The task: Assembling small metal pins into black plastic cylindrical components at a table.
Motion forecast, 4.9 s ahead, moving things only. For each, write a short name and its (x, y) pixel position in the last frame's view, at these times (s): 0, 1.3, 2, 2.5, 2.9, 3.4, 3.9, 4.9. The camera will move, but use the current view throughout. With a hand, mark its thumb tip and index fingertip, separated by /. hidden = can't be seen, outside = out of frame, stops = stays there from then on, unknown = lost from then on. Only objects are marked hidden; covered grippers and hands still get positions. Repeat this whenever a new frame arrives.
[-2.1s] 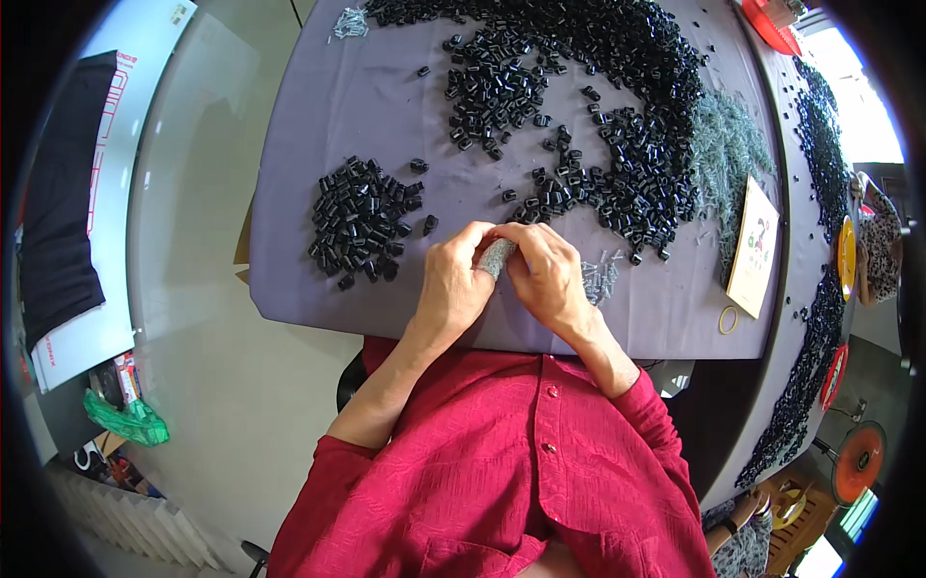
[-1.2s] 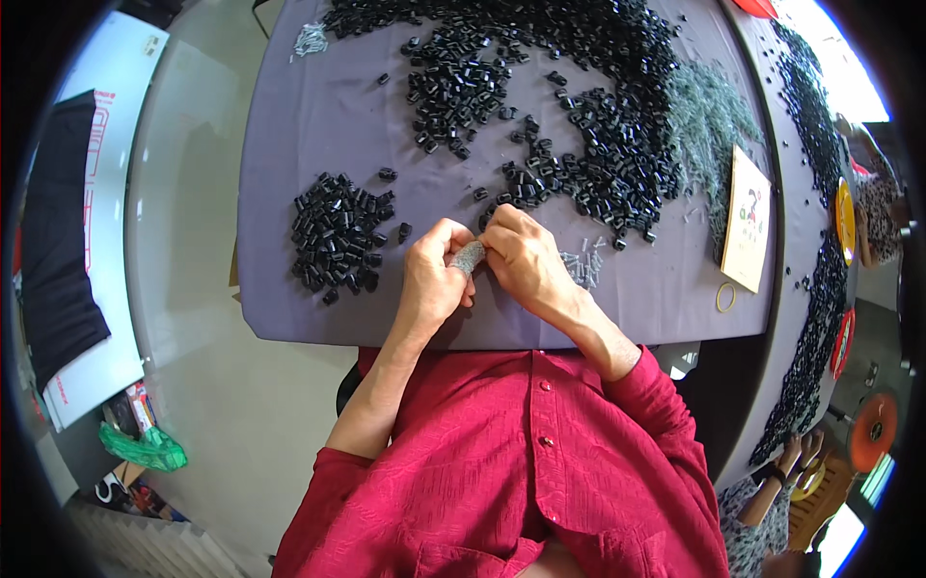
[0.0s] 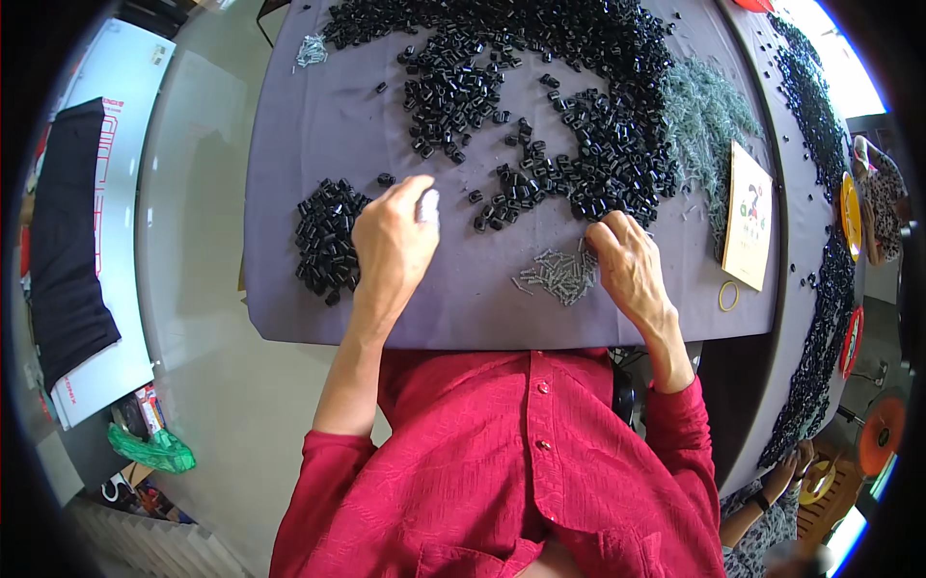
black plastic cylinder: hidden (503, 178) (511, 210) (505, 219) (488, 222) (460, 219) (464, 219) (466, 213)
small metal pin: hidden (528, 211) (516, 216) (508, 226) (493, 220) (466, 216) (469, 216) (473, 209)
black plastic cylinder: hidden hidden hidden hidden hidden hidden (523, 128) (507, 145)
left hand: (430, 193)/(426, 175) (486, 168)/(495, 158) (492, 206)/(499, 195) (491, 221)/(495, 215) (472, 216)/(474, 210) (443, 215)/(445, 207) (446, 215)/(449, 207) (454, 210)/(455, 198)
right hand: (600, 245)/(592, 237) (545, 224)/(533, 214) (529, 222)/(523, 209) (525, 229)/(517, 216) (506, 223)/(502, 208) (535, 135)/(532, 127) (530, 126)/(525, 118) (517, 153)/(512, 143)

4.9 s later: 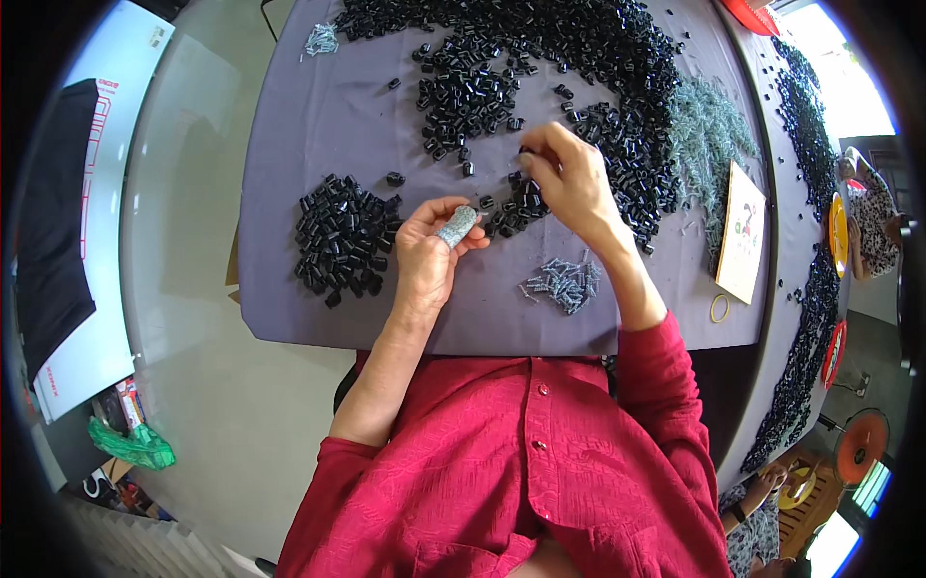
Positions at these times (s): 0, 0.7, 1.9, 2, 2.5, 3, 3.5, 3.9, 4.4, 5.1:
black plastic cylinder: (477, 217) (500, 216) hidden hidden hidden hidden hidden hidden hidden hidden
black plastic cylinder: (524, 152) (508, 211) hidden hidden hidden hidden hidden hidden hidden hidden
left hand: (465, 212)/(467, 200) (487, 218)/(491, 208) (469, 252)/(466, 250) (469, 252)/(466, 250) (475, 253)/(467, 256) (463, 257)/(466, 249) (450, 232)/(448, 224) (416, 186)/(410, 173) (395, 178)/(387, 170) (537, 136)/(543, 126)
right hand: (533, 161)/(530, 150) (512, 226)/(512, 212) (480, 259)/(470, 225) (483, 258)/(470, 226) (484, 261)/(470, 236) (468, 270)/(463, 237) (600, 265)/(593, 248) (599, 255)/(598, 249) (601, 255)/(603, 247) (603, 259)/(599, 240)

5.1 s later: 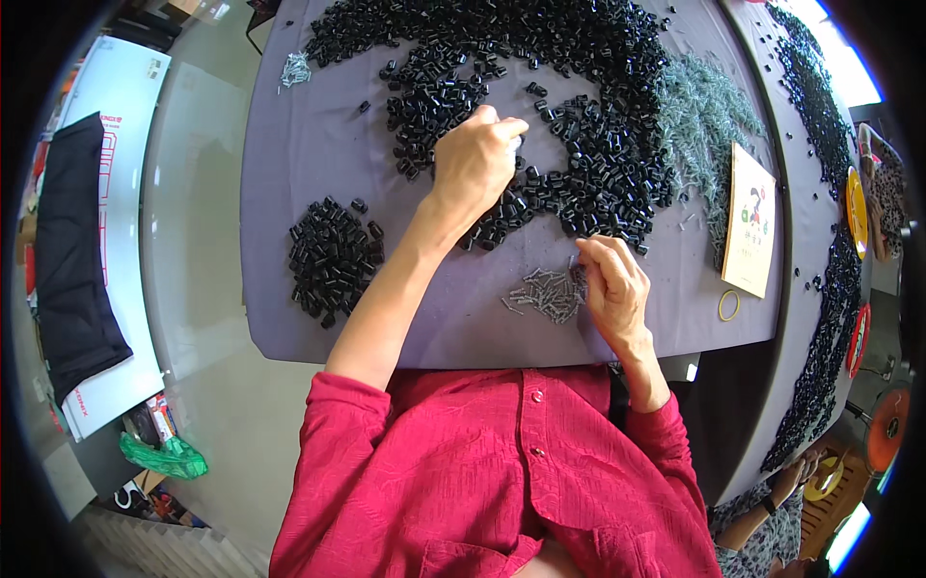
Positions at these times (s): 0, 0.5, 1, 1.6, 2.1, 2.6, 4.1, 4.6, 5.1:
black plastic cylinder: hidden hidden (524, 220) (504, 248) (431, 228) (438, 225) (461, 231) hidden hidden
small metal pin: hidden (567, 218) (531, 221) (476, 222) (439, 223) (445, 219) hidden hidden hidden
black plastic cylinder: hidden hidden hidden hidden (445, 186) (456, 177) (466, 228) (465, 238) hidden
left hand: (510, 142)/(516, 130) (514, 146)/(517, 143) (513, 225)/(524, 214) (494, 248)/(503, 238) (423, 235)/(425, 222) (428, 232)/(431, 219) (451, 240)/(456, 225) (453, 245)/(461, 227) (445, 266)/(447, 257)
right hand: (592, 263)/(584, 244) (579, 224)/(570, 214) (543, 231)/(539, 217) (512, 250)/(510, 236) (462, 191)/(446, 178) (460, 179)/(455, 170) (474, 235)/(467, 222) (472, 244)/(466, 233) (468, 280)/(449, 257)

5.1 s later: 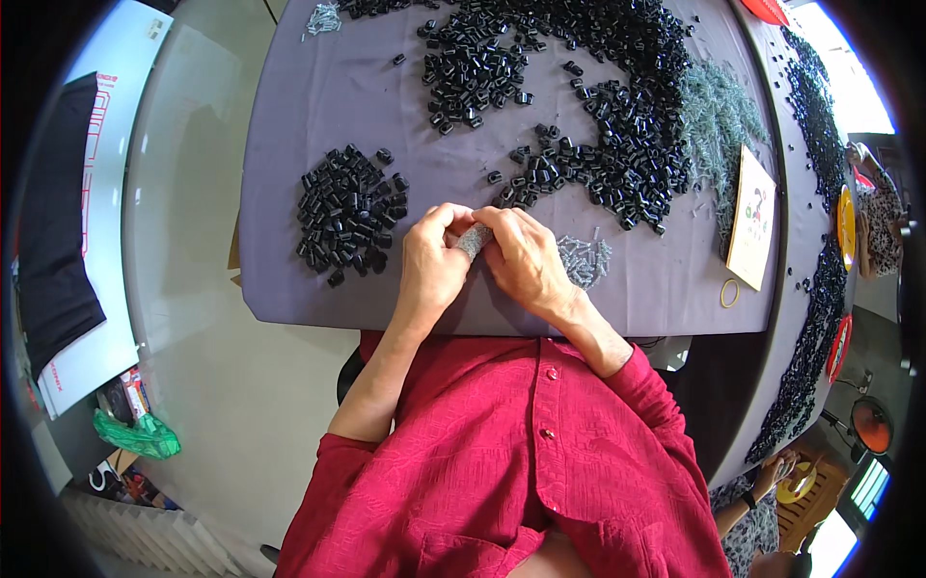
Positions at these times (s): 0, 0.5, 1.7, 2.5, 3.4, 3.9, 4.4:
small metal pin: hidden hidden hidden hidden hidden (589, 211) (562, 201)
left hand: (467, 228)/(470, 219) (467, 238)/(471, 239) (400, 186)/(395, 180) (457, 133)/(455, 121) (528, 104)/(527, 94) (536, 100)/(530, 97) (542, 197)/(551, 191)
right hand: (491, 244)/(477, 216) (499, 242)/(482, 223) (610, 238)/(598, 229) (601, 234)/(605, 228) (596, 236)/(593, 219) (603, 223)/(596, 210) (570, 207)/(570, 197)

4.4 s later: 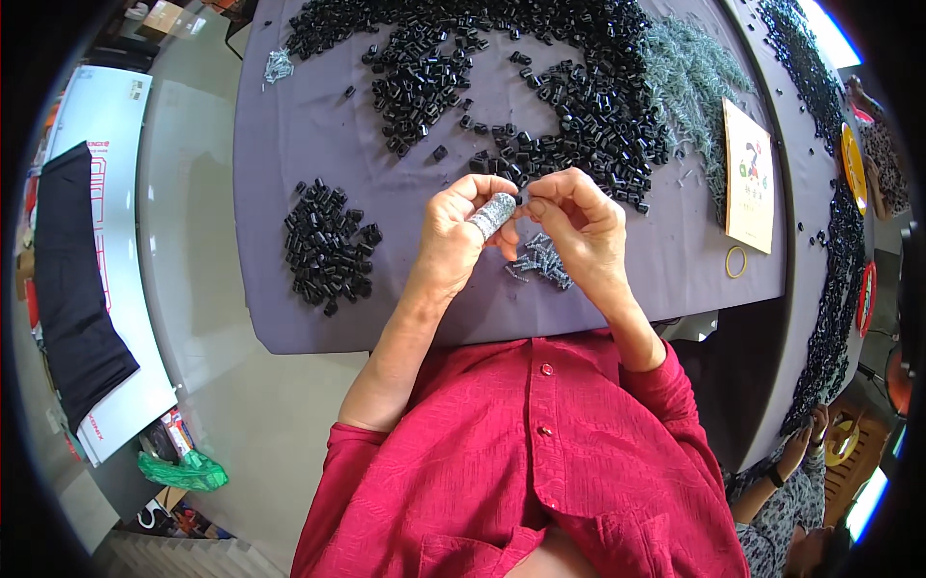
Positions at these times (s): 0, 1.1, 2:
black plastic cylinder: (518, 199) (432, 200) (460, 201)
small metal pin: (525, 199) (442, 193) hidden
left hand: (506, 198)/(514, 190) (422, 211)/(423, 195) (455, 211)/(458, 198)
right hand: (536, 203)/(532, 194) (447, 168)/(441, 162) (468, 204)/(467, 192)

